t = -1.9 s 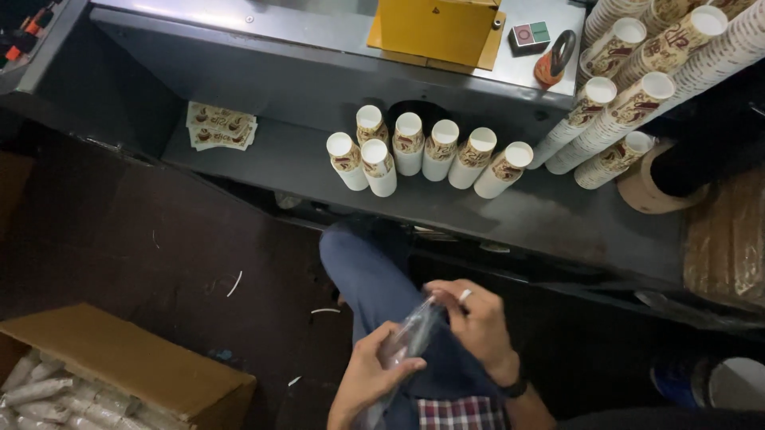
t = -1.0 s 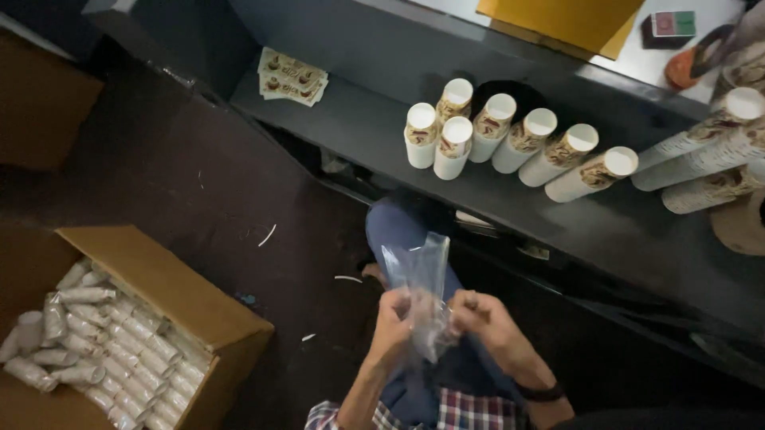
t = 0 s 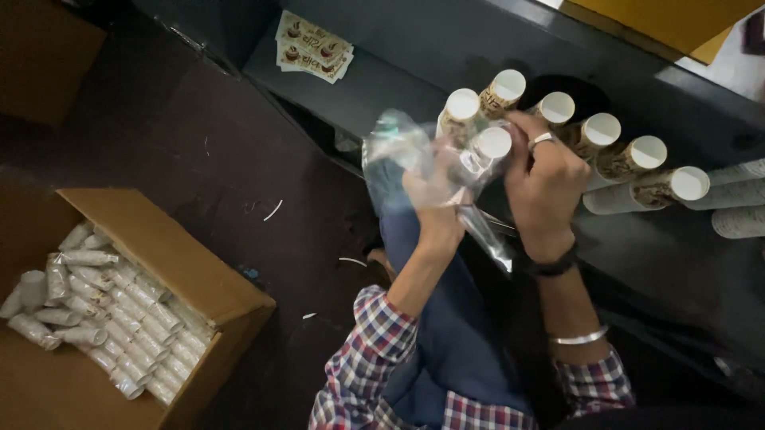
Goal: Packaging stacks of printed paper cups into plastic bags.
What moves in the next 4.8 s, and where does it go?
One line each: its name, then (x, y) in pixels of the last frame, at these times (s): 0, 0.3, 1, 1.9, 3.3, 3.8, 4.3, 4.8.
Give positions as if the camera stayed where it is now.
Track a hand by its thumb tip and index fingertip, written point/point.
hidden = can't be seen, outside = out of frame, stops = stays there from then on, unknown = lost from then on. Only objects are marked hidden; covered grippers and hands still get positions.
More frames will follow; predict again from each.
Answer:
stack of printed paper cups: (482, 156) (498, 182) (444, 386) hidden hidden hidden hidden hidden
clear plastic bag: (430, 179) (484, 180) (438, 334) hidden hidden hidden hidden hidden
clear plastic bag: hidden hidden hidden hidden (512, 327) (493, 327) (445, 338) (437, 347)
left hand: (447, 147)/(449, 144) (469, 208)/(461, 185) (447, 329)/(451, 317) unknown
right hand: (512, 130)/(512, 116) (508, 193)/(511, 176) (444, 370)/(448, 383) (462, 298)/(457, 270) (527, 298)/(541, 270) (527, 296)/(521, 293) (511, 285)/(495, 285) (497, 311)/(490, 325)

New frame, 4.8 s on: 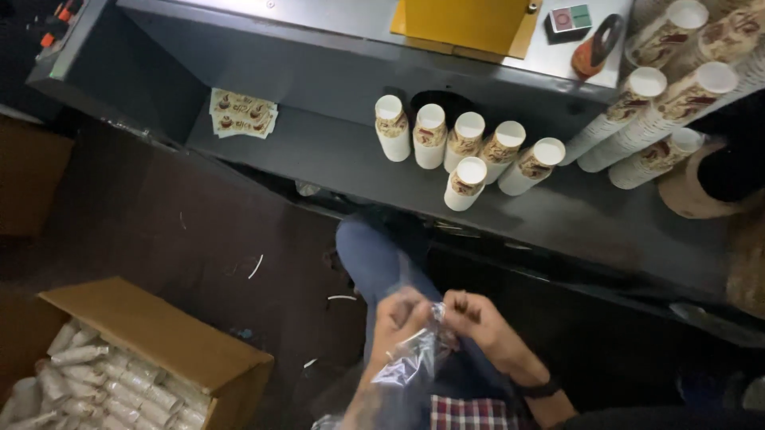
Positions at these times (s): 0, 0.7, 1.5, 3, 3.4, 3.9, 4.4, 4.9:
stack of printed paper cups: (465, 183) (465, 183) (431, 264) hidden hidden hidden hidden hidden
clear plastic bag: (404, 358) (445, 221) (392, 277) hidden hidden hidden hidden hidden
clear plastic bag: hidden hidden hidden hidden (432, 328) (418, 325) (404, 349) (510, 247)
left hand: (432, 313)/(434, 316) (459, 182)/(464, 177) (437, 268)/(430, 250) unknown
right hand: (448, 310)/(446, 325) (497, 167)/(497, 162) (490, 248)/(493, 230) (399, 316)/(395, 299) (437, 300)/(433, 299) (443, 297)/(431, 293) (438, 339)/(443, 349) (548, 204)/(545, 195)

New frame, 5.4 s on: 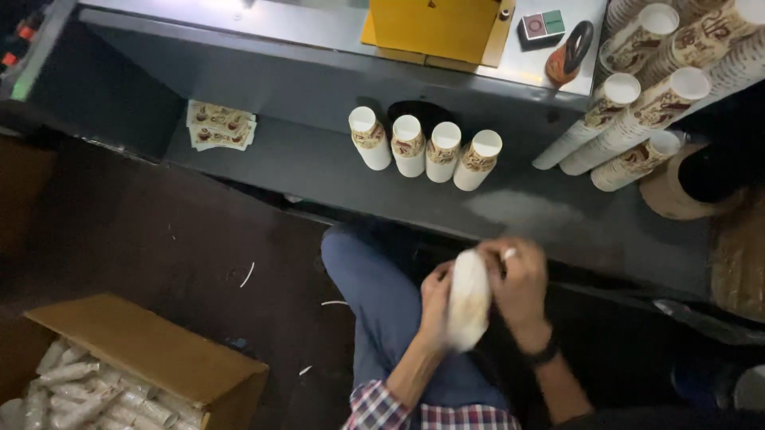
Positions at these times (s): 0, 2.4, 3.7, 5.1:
stack of printed paper cups: hidden (764, 197) (482, 280) (450, 304)
left hand: (456, 268)/(463, 264) (405, 261)/(425, 241) (452, 334)/(465, 272) (433, 310)/(458, 264)
right hand: (482, 260)/(487, 249) (537, 277)/(566, 232) (492, 267)/(491, 245) (518, 241)/(531, 207)

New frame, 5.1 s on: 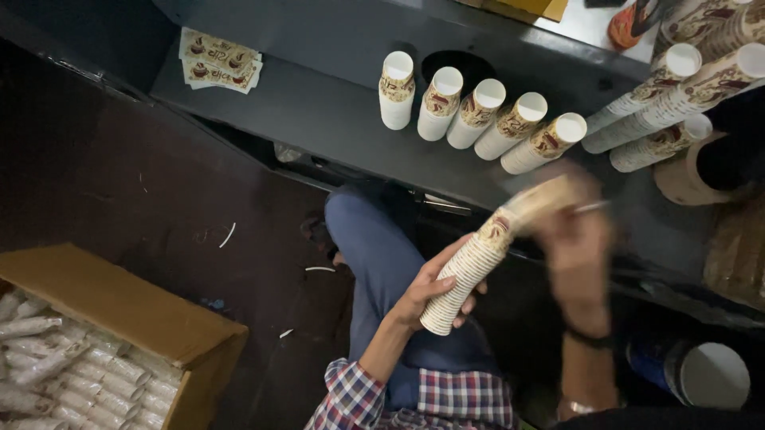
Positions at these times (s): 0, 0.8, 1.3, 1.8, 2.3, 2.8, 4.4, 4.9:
stack of printed paper cups: (469, 272) (582, 210) (568, 159) stops
short stack of printed paper cups: hidden (469, 259) (466, 260) (668, 220) hidden hidden hidden hidden
stack of printed paper cups: (660, 143) (660, 143) (660, 143) (660, 143) (648, 176) (609, 179) (598, 178) (598, 178)
left hand: (451, 277)/(474, 232) (456, 250)/(466, 249) (451, 250)/(471, 245) (454, 251)/(486, 243) (465, 260)/(484, 251) (467, 259)/(485, 251) (521, 357)/(571, 348) unknown
right hand: (555, 209)/(570, 174) (517, 234)/(538, 208) (538, 195)/(582, 174) (610, 216)/(659, 199) (625, 180)/(659, 173) (577, 189)/(619, 169) outside outside

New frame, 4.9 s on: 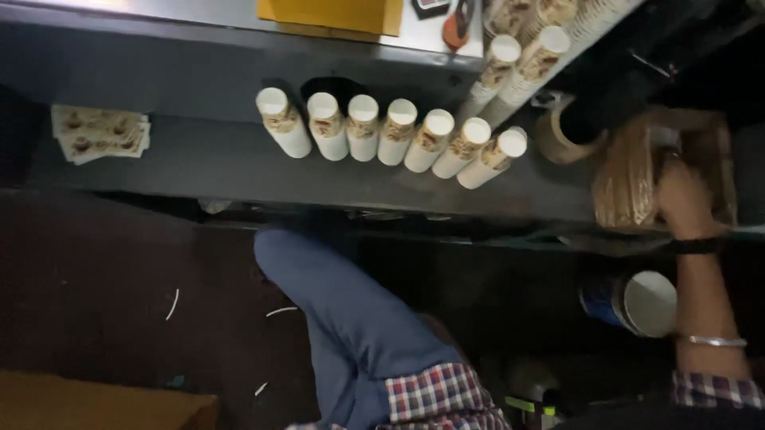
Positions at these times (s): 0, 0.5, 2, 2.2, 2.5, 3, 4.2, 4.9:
clear plastic bag: hidden hidden outside (635, 228) (438, 321) (376, 346) (370, 300) (366, 384)
right hand: (662, 173)/(666, 169) (690, 184)/(691, 190) outside unknown

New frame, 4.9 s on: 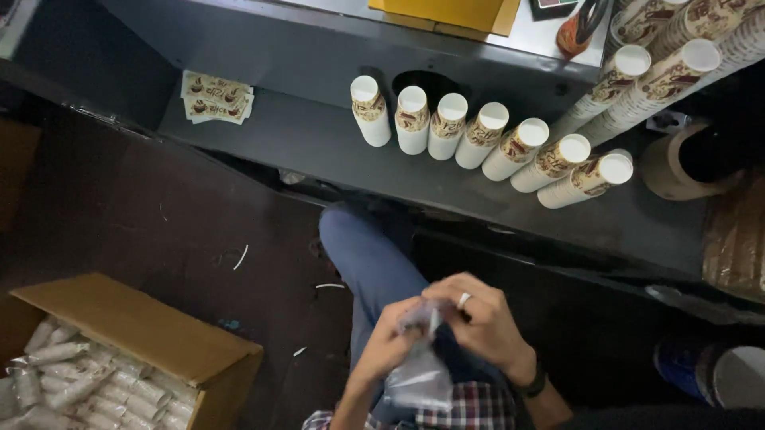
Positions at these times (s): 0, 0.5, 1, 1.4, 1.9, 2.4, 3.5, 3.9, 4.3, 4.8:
stack of printed paper cups: (585, 180) (585, 180) (585, 180) (585, 180) (585, 180) (580, 211) (390, 380) hidden hidden hidden
clear plastic bag: (418, 358) (447, 321) (396, 342) (417, 347) (464, 366) (555, 241) (370, 353) (370, 361) hidden hidden
left hand: (421, 331)/(437, 314) (448, 323)/(457, 328) (426, 295)/(433, 289) (436, 303)/(437, 305) (484, 338)/(490, 334) (556, 214)/(550, 219) (383, 381)/(379, 363) outside/(472, 410) outside outside
right hand: (443, 304)/(430, 292) (478, 275)/(474, 269) (471, 286)/(450, 279) (480, 279)/(471, 295) (496, 349)/(487, 344) (601, 203)/(607, 192) (387, 343)/(377, 313) (390, 300)/(388, 297) stops

